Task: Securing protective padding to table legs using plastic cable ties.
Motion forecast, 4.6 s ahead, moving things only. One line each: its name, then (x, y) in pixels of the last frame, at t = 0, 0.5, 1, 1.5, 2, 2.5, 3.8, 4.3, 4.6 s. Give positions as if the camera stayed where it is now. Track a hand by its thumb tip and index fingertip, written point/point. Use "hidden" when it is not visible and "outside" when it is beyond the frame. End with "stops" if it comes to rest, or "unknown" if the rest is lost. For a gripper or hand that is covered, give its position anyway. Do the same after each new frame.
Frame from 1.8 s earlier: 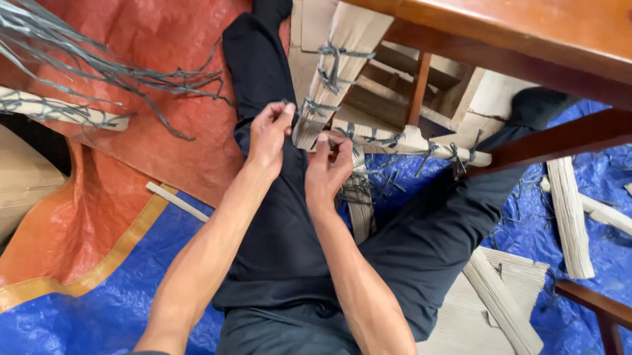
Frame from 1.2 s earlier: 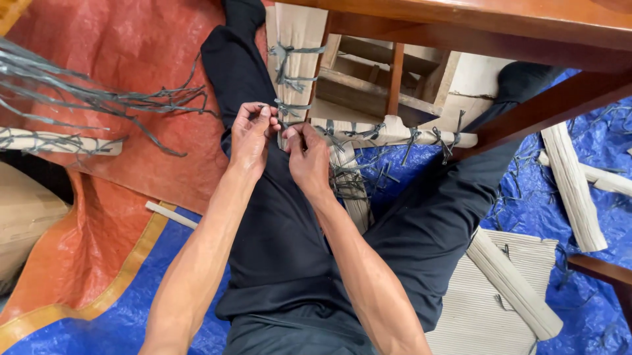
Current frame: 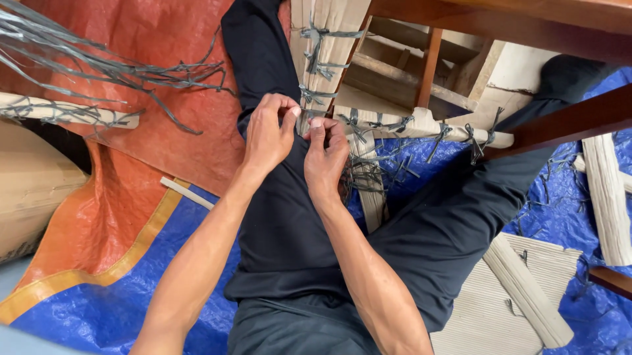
left hand: (296, 109)/(292, 108) (301, 104)/(298, 100) (300, 108)/(300, 110) (296, 107)/(296, 110) (299, 105)/(297, 107) (301, 112)/(298, 106) (338, 224)/(340, 209) (338, 227)/(337, 224) (332, 228)/(331, 224)
right hand: (317, 120)/(311, 124) (313, 122)/(307, 123) (295, 124)/(291, 128) (304, 116)/(303, 113) (309, 113)/(306, 109) (310, 113)/(306, 111) (355, 188)/(351, 186) (518, 278)/(537, 278) (495, 292)/(491, 289)

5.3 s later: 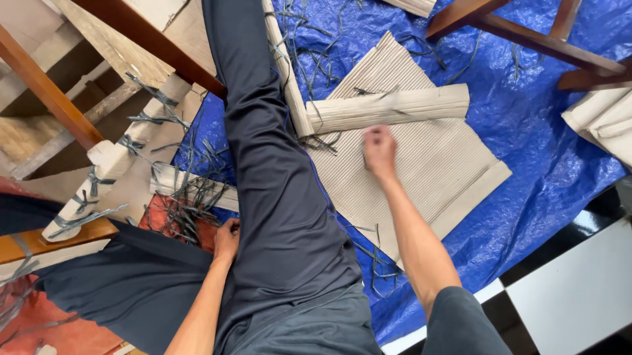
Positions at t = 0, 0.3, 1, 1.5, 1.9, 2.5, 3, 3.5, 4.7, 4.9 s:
gray plastic tie: hidden hidden (444, 66) (333, 105) (271, 108) (125, 212) (59, 230) outside (34, 267) (19, 281)
left hand: (242, 225)/(240, 221) (240, 224)/(239, 219) (241, 220)/(239, 216) (241, 216)/(241, 213) (193, 211)/(195, 210) (52, 245)/(16, 244) (52, 195)/(76, 188) outside/(9, 234) (55, 275)/(41, 276) (44, 279)/(28, 282)
right hand: (369, 129)/(372, 131) (453, 99)/(473, 99) (438, 71)/(437, 80) (326, 119)/(322, 123) (277, 124)/(266, 132) (121, 213)/(120, 216) (141, 177)/(128, 170) (69, 212)/(77, 209) (38, 255)/(27, 250) (40, 259)/(19, 264)

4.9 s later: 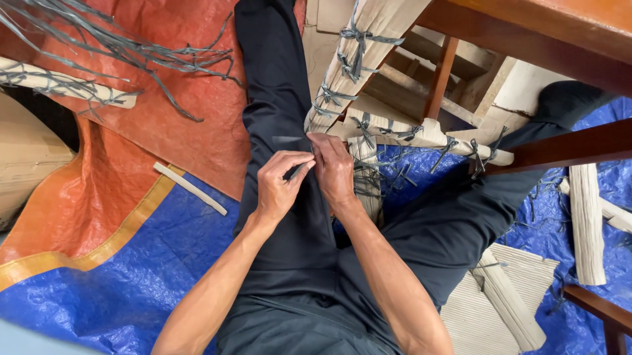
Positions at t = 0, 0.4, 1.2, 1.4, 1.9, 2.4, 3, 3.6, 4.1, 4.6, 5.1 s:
gray plastic tie: (299, 140) (305, 146) (307, 128) (299, 121) (308, 123) (310, 119) (310, 125) (324, 137) (319, 141) (321, 140) (321, 136)
left hand: (312, 163)/(310, 155) (293, 137)/(302, 127) (302, 124)/(304, 128) (288, 109)/(291, 113) (291, 103)/(294, 108) (295, 104)/(298, 109) (297, 100)/(295, 105) (318, 126)/(314, 123) (314, 130)/(315, 132) (311, 133)/(311, 133) (313, 135)/(310, 127)
right hand: (316, 144)/(311, 133) (313, 146)/(310, 138) (310, 144)/(311, 141) (330, 146)/(329, 149) (363, 178)/(370, 178) (332, 138)/(341, 132) (339, 148)/(334, 150) (330, 147)/(328, 150) (310, 148)/(305, 153) (320, 139)/(317, 136) (319, 141)/(317, 136)

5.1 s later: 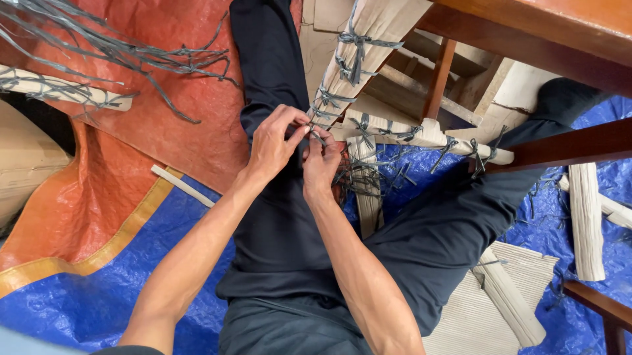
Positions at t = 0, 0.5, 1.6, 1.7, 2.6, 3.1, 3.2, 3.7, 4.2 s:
folded corrugated cardboard pad: (508, 297) (508, 297) (508, 297) (508, 297) (508, 297) (481, 302) (481, 301) (511, 313) outside
gray plastic tie: (314, 129) (308, 129) (321, 144) (323, 145) (342, 145) stops
left hand: (305, 128)/(302, 120) (298, 123)/(295, 120) (311, 151)/(311, 149) (311, 153)/(312, 151) (336, 173)/(336, 171) (344, 235)/(346, 229) (345, 238)/(347, 231) (345, 229)/(345, 227) (357, 223)/(358, 221)
right hand: (312, 135)/(310, 129) (317, 131)/(306, 133) (345, 198)/(340, 195) (345, 197)/(340, 194) (507, 270)/(520, 271) (498, 314)/(492, 341) (496, 311)/(495, 339) (524, 336)/(523, 336) outside

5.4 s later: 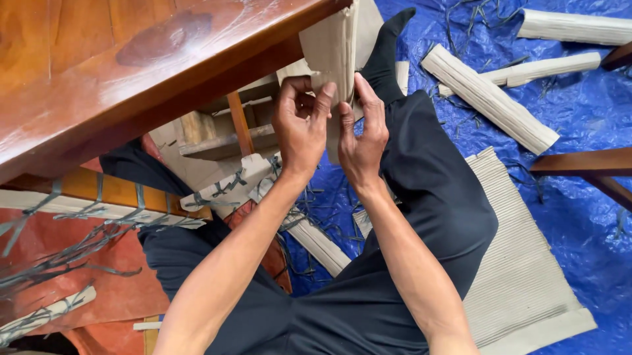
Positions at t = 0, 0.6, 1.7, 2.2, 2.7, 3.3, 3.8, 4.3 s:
folded corrugated cardboard pad: (334, 61) (332, 72) (325, 90) (323, 106) (321, 123) (322, 113) (324, 80) (340, 57)
gray plastic tie: hidden hidden hidden hidden (351, 158) (370, 125) (355, 139) (363, 138)
left hand: (332, 87)/(320, 90) (337, 85)/(312, 70) (345, 67)/(324, 54) unknown
right hand: (345, 103)/(360, 77) (340, 105)/(348, 78) (339, 108)/(339, 83) (365, 131)/(362, 136) (343, 161)/(351, 162) (374, 122)/(375, 121) (359, 55)/(345, 39) (331, 64)/(331, 41)

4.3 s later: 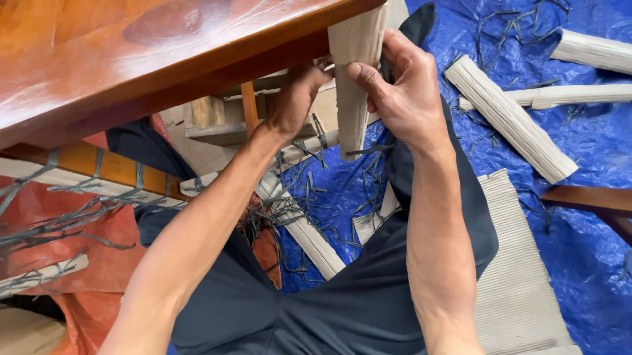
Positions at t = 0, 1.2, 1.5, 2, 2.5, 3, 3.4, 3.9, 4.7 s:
folded corrugated cardboard pad: (355, 67) (305, 65) stops
gray plastic tie: (373, 148) (357, 95) (337, 72) (328, 89) (309, 85) (332, 83) (328, 99) (334, 84) (333, 61)
left hand: (336, 73)/(349, 63) (315, 86)/(310, 83) (304, 103)/(295, 101) (328, 119)/(314, 116) (337, 123)/(325, 118) (307, 105)/(305, 96) (326, 91)/(329, 58) (325, 76)/(319, 71) (317, 72)/(323, 69)
right hand: (349, 66)/(353, 40) (371, 72)/(364, 63) (360, 77)/(354, 58) (339, 77)/(338, 63) (326, 86)/(320, 63) (337, 75)/(332, 75) (328, 83)/(332, 77) (345, 76)/(338, 69) (321, 79)/(321, 76)

